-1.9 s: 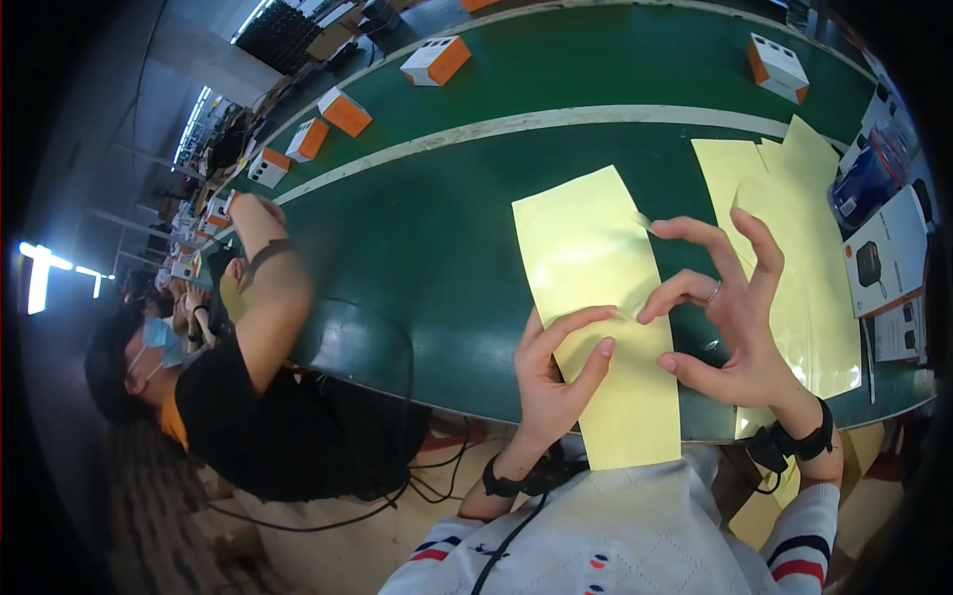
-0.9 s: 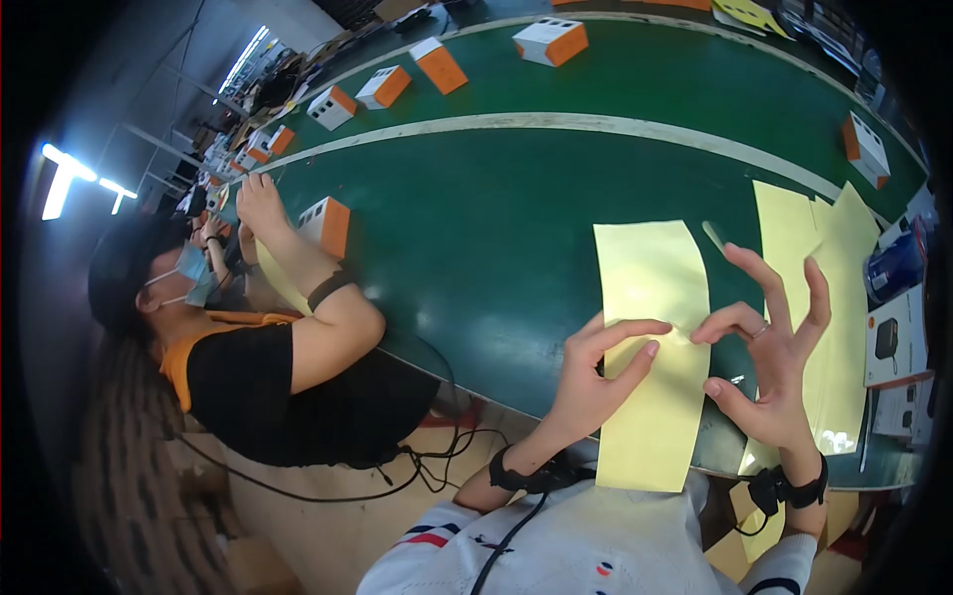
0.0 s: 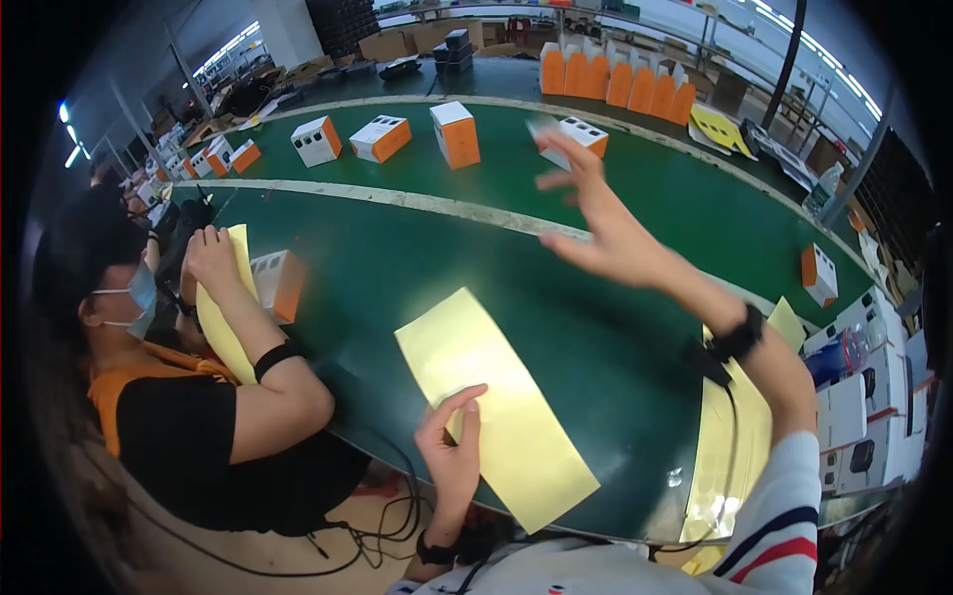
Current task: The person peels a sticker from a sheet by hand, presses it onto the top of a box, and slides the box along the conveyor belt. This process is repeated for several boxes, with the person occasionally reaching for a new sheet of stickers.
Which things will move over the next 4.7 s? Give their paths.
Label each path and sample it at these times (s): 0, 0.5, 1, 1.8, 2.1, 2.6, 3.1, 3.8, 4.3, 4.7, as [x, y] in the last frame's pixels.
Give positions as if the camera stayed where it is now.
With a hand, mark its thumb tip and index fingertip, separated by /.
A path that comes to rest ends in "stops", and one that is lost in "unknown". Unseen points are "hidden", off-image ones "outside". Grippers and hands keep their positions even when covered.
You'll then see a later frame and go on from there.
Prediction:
yellow sticker sheet: [491, 405] [442, 371] [420, 371] [573, 416] [581, 437] [561, 445] [559, 440] [566, 435] [581, 405] [627, 426]
white and orange product box: [454, 134] [439, 126] [485, 209] [607, 472] [598, 506] [596, 500] [595, 494] [601, 493] [560, 498] [557, 495]
clear round sticker: hidden hidden hidden [726, 519] [680, 530] [614, 539] [601, 538] [616, 517] hidden hidden
clear round sticker: [536, 131] [422, 86] [470, 104] [807, 374] [678, 424] [634, 434] [620, 439] [647, 419] hidden hidden
clear round sticker: [526, 122] [446, 75] [503, 90] [892, 435] [827, 451] [763, 472] [738, 471] [762, 434] hidden hidden
left hand: [474, 403]/[481, 391] [454, 399]/[458, 376] [432, 396]/[414, 358] [596, 525]/[596, 511] [585, 541]/[577, 494] [577, 536]/[569, 488] [573, 535]/[566, 485] [573, 534]/[568, 485] [572, 551]/[553, 498] [590, 560]/[587, 510]
right hand: [550, 241]/[546, 137] [437, 145]/[427, 92] [500, 194]/[559, 71] [726, 574]/[894, 364] outside/[833, 368] [612, 559]/[796, 408] [600, 553]/[771, 416] [626, 517]/[773, 401] [628, 541]/[674, 517] [617, 585]/[659, 554]

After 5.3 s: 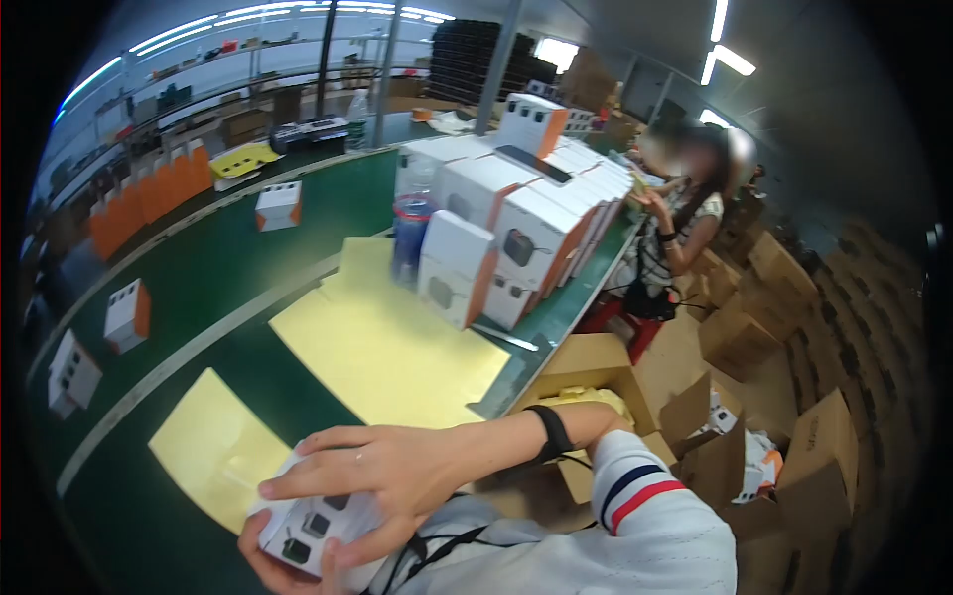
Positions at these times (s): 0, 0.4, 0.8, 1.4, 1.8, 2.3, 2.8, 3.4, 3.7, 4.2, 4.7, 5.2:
yellow sticker sheet: [223, 454] [186, 468] [203, 579] [221, 552] [207, 551] [219, 546] [179, 482] [172, 487] [170, 461] [169, 477] [167, 499] [167, 504]
white and orange product box: [316, 524] [306, 508] [199, 328] [178, 276] stops
white and orange product box: [74, 369] [74, 369] [74, 369] [74, 369] [85, 350] [97, 377] [251, 567] [258, 566] [256, 533] [182, 532] [200, 566] [208, 580]
clear round sticker: hidden hidden hidden hidden hidden hidden hidden hidden hidden [240, 505] [254, 546] [252, 561]
clear round sticker: hidden hidden [140, 252] [78, 285] [82, 301] [94, 337] [142, 431] [158, 430] [160, 401] [165, 360] [170, 416] [167, 438]
left hand: [330, 540]/[260, 506] [260, 538]/[211, 503] outside/[158, 574] [192, 556]/[175, 534] [187, 564]/[172, 541] [188, 565]/[173, 544] [323, 588]/[237, 532] [308, 585]/[181, 541] [290, 562]/[224, 527] [266, 536]/[202, 510] [285, 555]/[212, 534] [291, 566]/[217, 545]
right hand: [362, 546]/[314, 538] [345, 557]/[307, 574] [193, 364]/[147, 254] [119, 332]/[84, 286] [99, 343]/[59, 320] [145, 417]/[73, 325] [321, 572]/[173, 412] [302, 569]/[170, 421] [293, 547]/[194, 420] [241, 497]/[182, 364] [270, 543]/[187, 422] [272, 553]/[183, 446]

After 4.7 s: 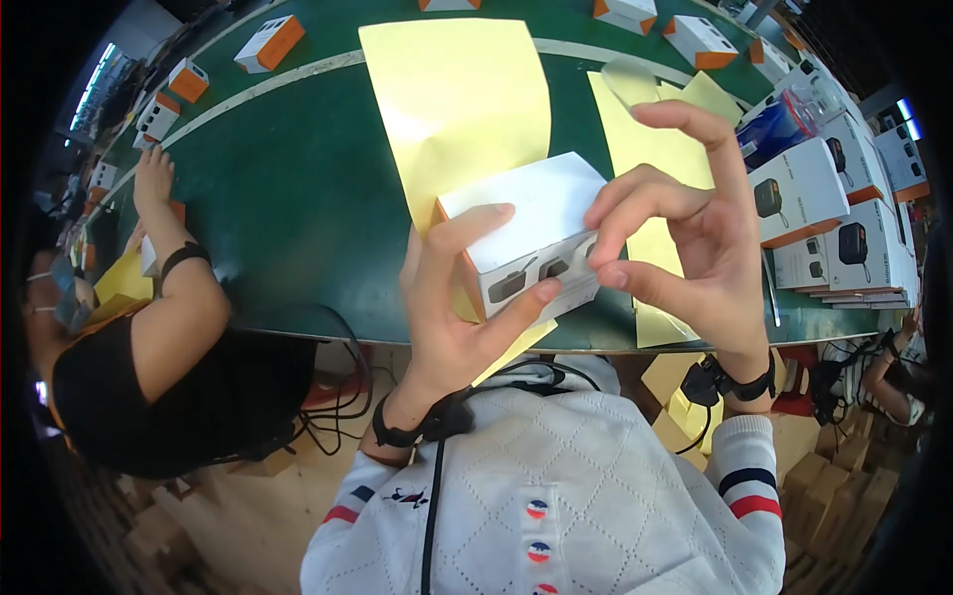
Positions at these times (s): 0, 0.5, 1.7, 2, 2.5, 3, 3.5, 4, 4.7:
yellow sticker sheet: [462, 141] [455, 145] [481, 136] [478, 131] [448, 126] [395, 157] [370, 255] [309, 237] [371, 360]
white and orange product box: [524, 241] [525, 258] [537, 229] [535, 224] [506, 229] [451, 229] outside outside outside
clear round sticker: [581, 265] [559, 277] [555, 212] [550, 186] hidden hidden hidden hidden hidden
clear round sticker: [628, 82] [604, 93] [609, 58] [593, 53] outside outside outside [397, 113] hidden
left hand: [539, 286]/[498, 210] [533, 299]/[490, 224] [537, 263]/[499, 185] [533, 261]/[497, 186] [516, 260]/[465, 189] [421, 230]/[391, 176] [352, 255]/[332, 205] [289, 251]/[233, 212] [343, 394]/[383, 368]
right hand: [598, 275]/[635, 104] [584, 286]/[616, 117] [575, 222]/[612, 74] [571, 188]/[601, 70] [521, 297]/[502, 283] [510, 297]/[378, 176] outside [378, 323]/[331, 108] unknown

